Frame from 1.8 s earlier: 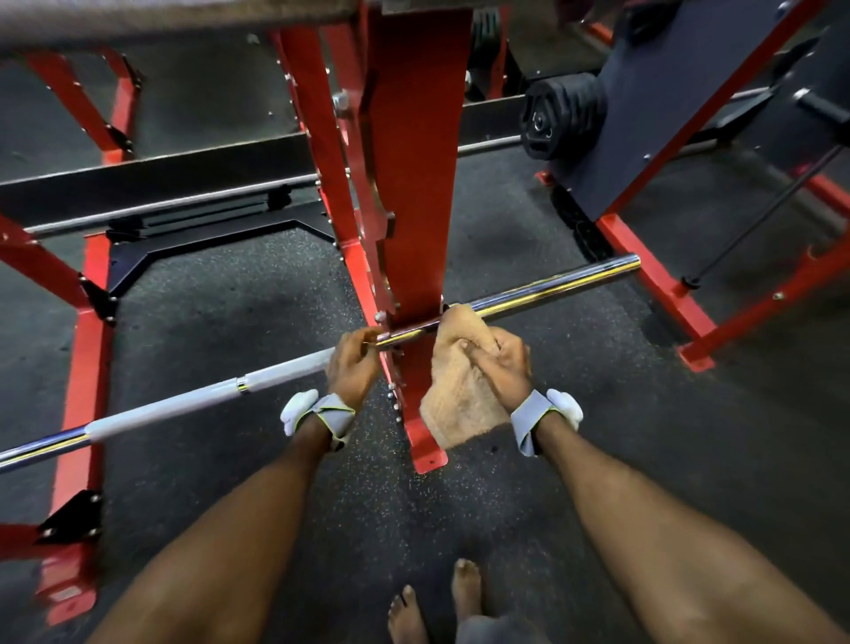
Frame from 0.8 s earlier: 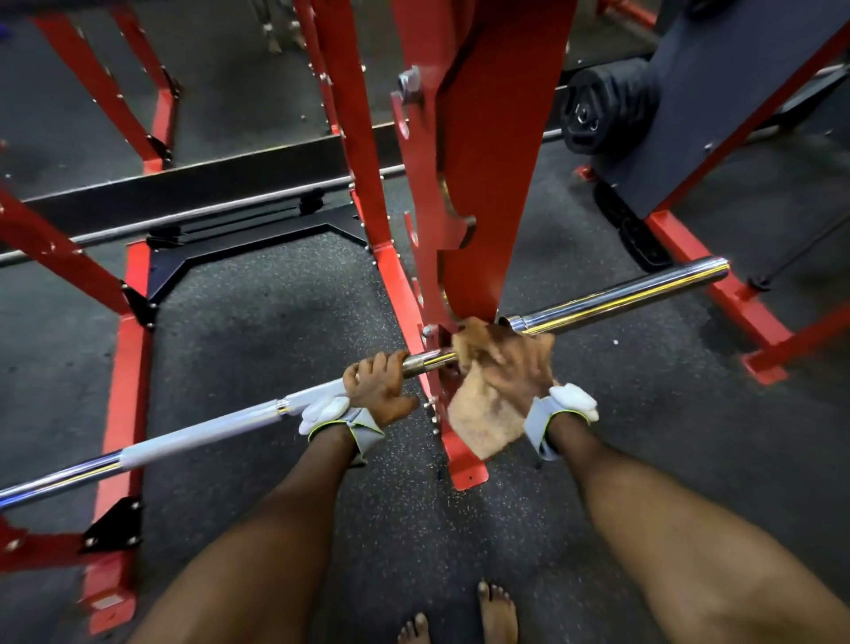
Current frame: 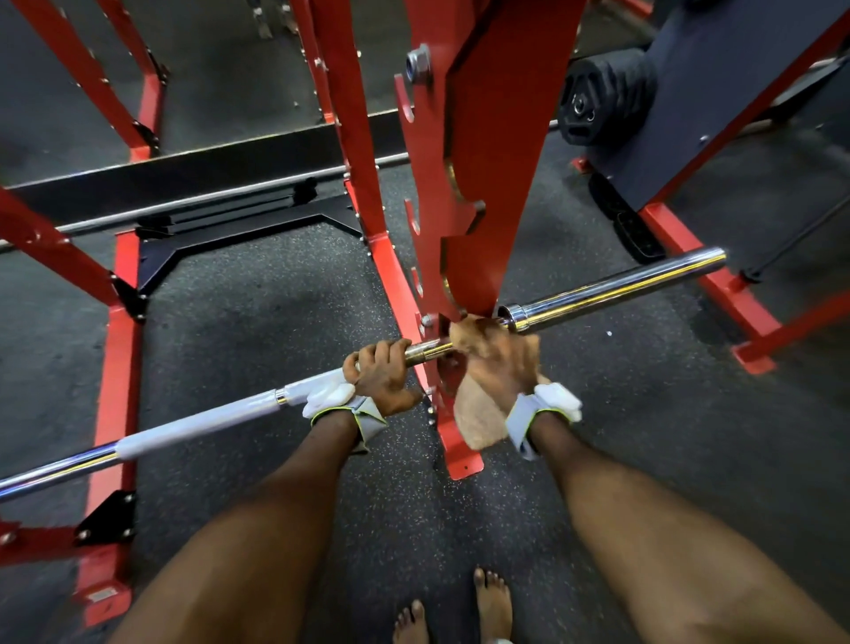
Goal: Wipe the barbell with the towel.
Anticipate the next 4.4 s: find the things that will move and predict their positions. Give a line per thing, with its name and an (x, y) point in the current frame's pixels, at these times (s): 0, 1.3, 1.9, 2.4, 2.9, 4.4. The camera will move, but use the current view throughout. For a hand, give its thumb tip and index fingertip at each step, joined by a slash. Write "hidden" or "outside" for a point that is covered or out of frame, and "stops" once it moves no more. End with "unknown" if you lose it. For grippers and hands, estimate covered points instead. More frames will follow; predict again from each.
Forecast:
tan towel: (482, 385) (471, 393) (485, 378) (468, 393) (495, 389) (453, 440)
left hand: (427, 394)/(408, 340) (426, 395)/(406, 338) (414, 390)/(403, 350) (409, 390)/(401, 349) (410, 392)/(400, 347) (418, 409)/(401, 370)
right hand: (477, 350)/(478, 339) (477, 352)/(478, 341) (475, 353)/(477, 352) (522, 348)/(515, 346) (504, 350)/(501, 344) (419, 415)/(409, 385)

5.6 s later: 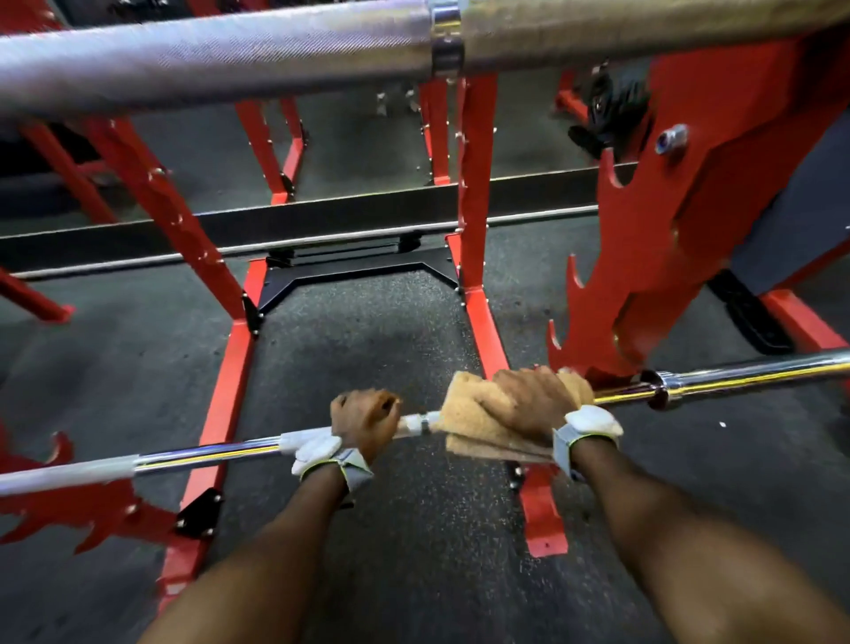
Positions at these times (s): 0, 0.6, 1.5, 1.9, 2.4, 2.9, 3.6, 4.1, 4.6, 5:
tan towel: (509, 416) (517, 418) (523, 405) (506, 410) (494, 413) (493, 409) (453, 416) (402, 425) (439, 419) (437, 417)
left hand: (397, 399)/(393, 409) (395, 407)/(379, 434) (397, 404)/(377, 431) (396, 403)/(376, 430) (396, 401)/(379, 426) (396, 401)/(385, 418) (321, 425)/(320, 433) (324, 427)/(326, 430) (303, 445)/(313, 428) (301, 474)/(300, 432)
right hand: (477, 397)/(498, 393) (482, 395)/(503, 394) (495, 436)/(485, 399) (497, 436)/(478, 389) (480, 439)/(459, 391) (467, 439)/(446, 395) (428, 447)/(410, 397) (354, 461)/(353, 402) (398, 462)/(395, 417) (401, 454)/(390, 407)

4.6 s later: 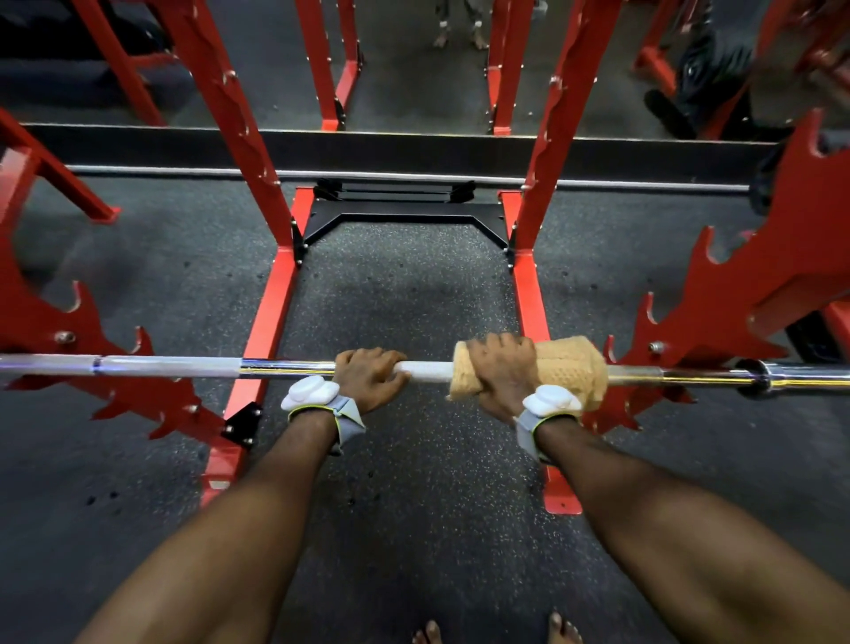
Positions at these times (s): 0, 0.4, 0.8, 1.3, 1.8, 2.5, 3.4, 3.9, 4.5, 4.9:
tan towel: (531, 370) (531, 369) (463, 367) (453, 370) (434, 368) (396, 370) (387, 365) (360, 365) (366, 366) (367, 367)
left hand: (410, 373)/(405, 360) (392, 400)/(391, 361) (376, 387)/(377, 359) (368, 392)/(371, 359) (322, 371)/(325, 346) (255, 346)/(268, 349) (225, 378)/(235, 356) (240, 348)/(252, 334) (245, 353)/(252, 340) (246, 354)/(247, 347)
right hand: (485, 404)/(485, 362) (488, 397)/(483, 352) (426, 396)/(417, 354) (418, 399)/(406, 350) (401, 397)/(388, 346) (356, 396)/(347, 337) (347, 393)/(343, 360) (318, 385)/(319, 356) (333, 389)/(329, 354) (305, 378)/(311, 353)

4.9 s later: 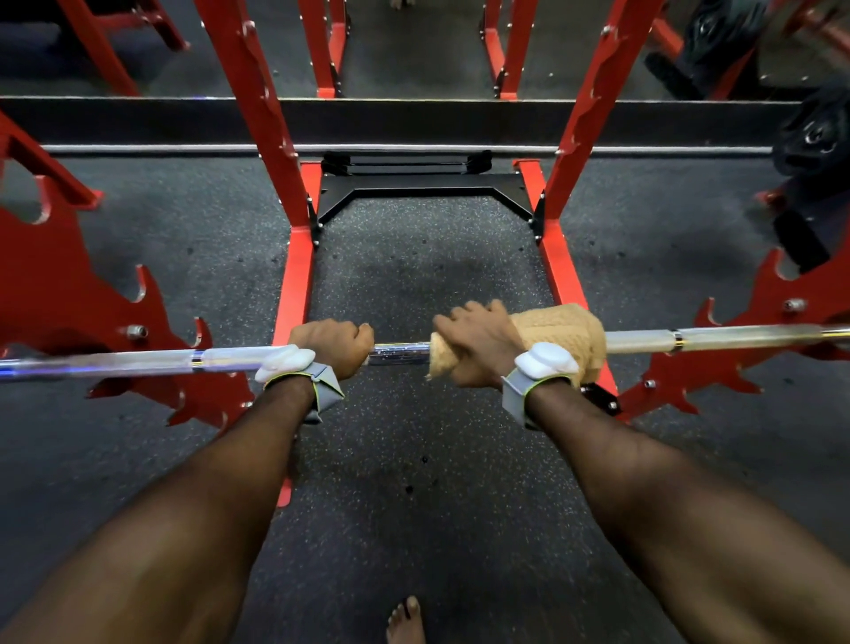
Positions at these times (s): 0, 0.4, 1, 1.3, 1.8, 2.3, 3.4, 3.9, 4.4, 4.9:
tan towel: (521, 344) (510, 349) (448, 349) (475, 349) (473, 347) (487, 353) (449, 347) (487, 341) (481, 344) (444, 355)
left hand: (362, 339)/(357, 332) (365, 336)/(358, 325) (353, 333)/(349, 322) (344, 332)/(342, 324) (342, 328)/(330, 338) (340, 328)/(334, 330) (343, 331)/(332, 338) (341, 344)/(339, 331) (340, 345)/(347, 321) (340, 349)/(347, 321)
right hand: (438, 361)/(437, 334) (424, 345)/(414, 300) (387, 343)/(422, 333) (414, 339)/(450, 332) (402, 358)/(437, 334) (426, 341)/(461, 332) (419, 376)/(420, 332) (451, 372)/(451, 332) (442, 368)/(437, 323) (407, 379)/(422, 333)

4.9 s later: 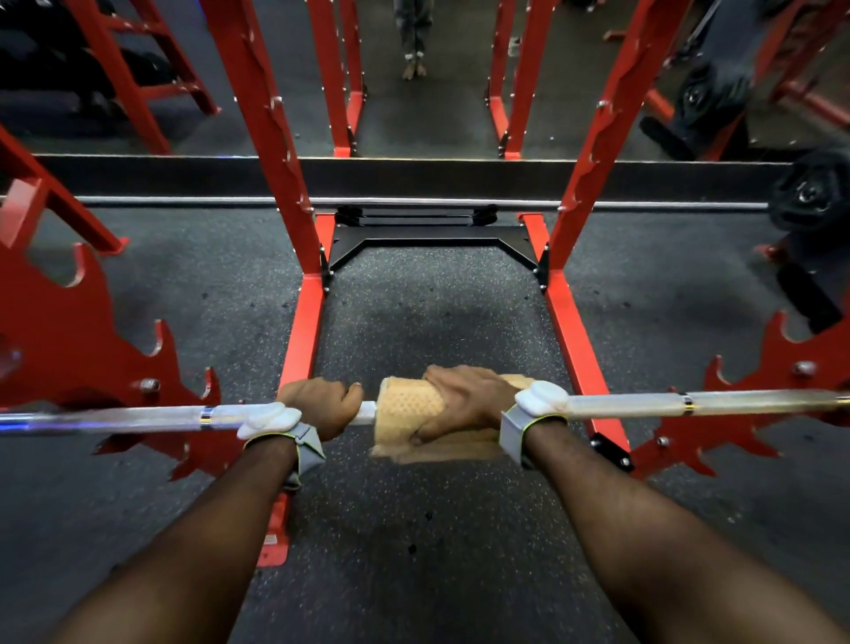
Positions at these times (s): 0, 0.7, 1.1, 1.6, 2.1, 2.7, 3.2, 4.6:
tan towel: (452, 417) (475, 410) (478, 414) (496, 406) (495, 417) (444, 404) (521, 401) (330, 411)
left hand: (347, 406)/(356, 377) (347, 403)/(352, 382) (349, 402)/(355, 378) (347, 404)/(350, 385) (336, 421)/(340, 397) (358, 381)/(341, 390) (352, 388)/(346, 384) (186, 401)/(206, 407)
right hand: (414, 441)/(429, 392) (437, 444)/(438, 388) (436, 441)/(442, 394) (445, 430)/(454, 388) (469, 441)/(463, 421) (406, 443)/(411, 399) (479, 433)/(484, 391) (287, 439)/(302, 392)

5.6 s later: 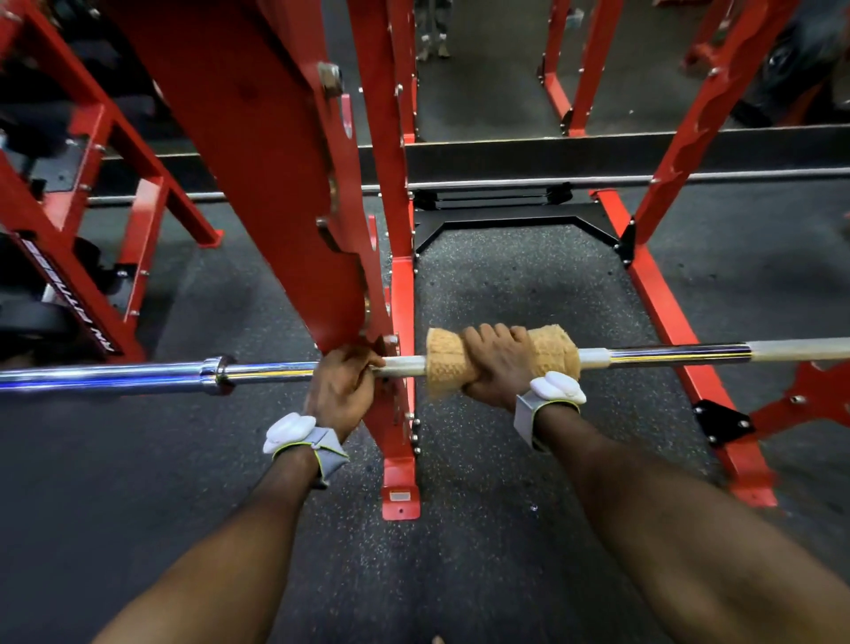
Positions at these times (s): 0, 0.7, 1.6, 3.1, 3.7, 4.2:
tan towel: (502, 359) (454, 362) (487, 336) outside (153, 603) (227, 546)
left hand: (366, 370)/(379, 365) (362, 368)/(373, 358) (450, 353)/(445, 351) (126, 519)/(143, 460) (44, 487)/(48, 451) (168, 503)/(130, 494)
right hand: (469, 385)/(470, 345) (410, 382)/(415, 344) (488, 353)/(465, 307) (408, 540)/(458, 430) (258, 536)/(280, 592) (279, 495)/(284, 486)

